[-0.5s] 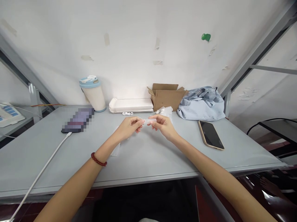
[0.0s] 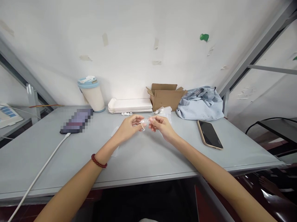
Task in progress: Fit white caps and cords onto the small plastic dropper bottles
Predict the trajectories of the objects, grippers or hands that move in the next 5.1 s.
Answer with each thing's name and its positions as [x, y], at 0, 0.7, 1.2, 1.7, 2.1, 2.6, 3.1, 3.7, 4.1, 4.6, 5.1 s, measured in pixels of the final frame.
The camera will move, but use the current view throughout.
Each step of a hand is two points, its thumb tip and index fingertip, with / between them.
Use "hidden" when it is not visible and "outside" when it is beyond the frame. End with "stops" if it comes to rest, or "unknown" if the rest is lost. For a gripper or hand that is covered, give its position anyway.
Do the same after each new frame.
small translucent dropper bottle: [148, 122] [149, 122] [150, 121] [150, 123] [151, 125] [150, 123] [150, 124] [154, 116] [162, 113] hidden hidden
white cap with cord: [142, 123] [143, 123] [144, 122] [145, 124] [146, 126] [145, 122] [145, 124] [149, 114] hidden hidden hidden
left hand: [148, 124]/[144, 121] [148, 124]/[143, 130] [148, 121]/[145, 130] [147, 121]/[143, 131] [150, 127]/[144, 134] [148, 124]/[145, 130] [148, 125]/[141, 134] [128, 117]/[130, 117] [126, 118]/[130, 116] [127, 122]/[131, 122] [130, 116]/[131, 114]
right hand: [150, 119]/[148, 121] [150, 119]/[149, 121] [151, 119]/[148, 119] [149, 122]/[147, 124] [150, 118]/[157, 126] [150, 117]/[154, 127] [150, 121]/[148, 124] [152, 118]/[151, 116] [161, 116]/[159, 111] [141, 133]/[138, 127] [127, 148]/[122, 137]

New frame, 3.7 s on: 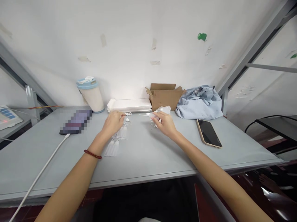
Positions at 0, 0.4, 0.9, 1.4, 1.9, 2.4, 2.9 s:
small translucent dropper bottle: [153, 116] [161, 113] hidden hidden hidden hidden hidden
white cap with cord: [127, 120] [127, 120] [126, 121] [126, 115] [125, 112] [122, 113] [135, 118]
small translucent dropper bottle: [124, 131] [124, 131] [124, 131] [124, 131] [127, 130] [133, 127] [141, 119]
left hand: [127, 117]/[130, 117] [125, 118]/[129, 117] [127, 122]/[131, 123] [129, 116]/[130, 114] [128, 112]/[128, 111] [123, 111]/[125, 111] [136, 116]/[135, 117]
right hand: [151, 117]/[150, 116] [160, 115]/[158, 110] [140, 133]/[137, 127] [126, 148]/[121, 137] [126, 146]/[125, 136] [132, 135]/[131, 134] [142, 127]/[138, 127]

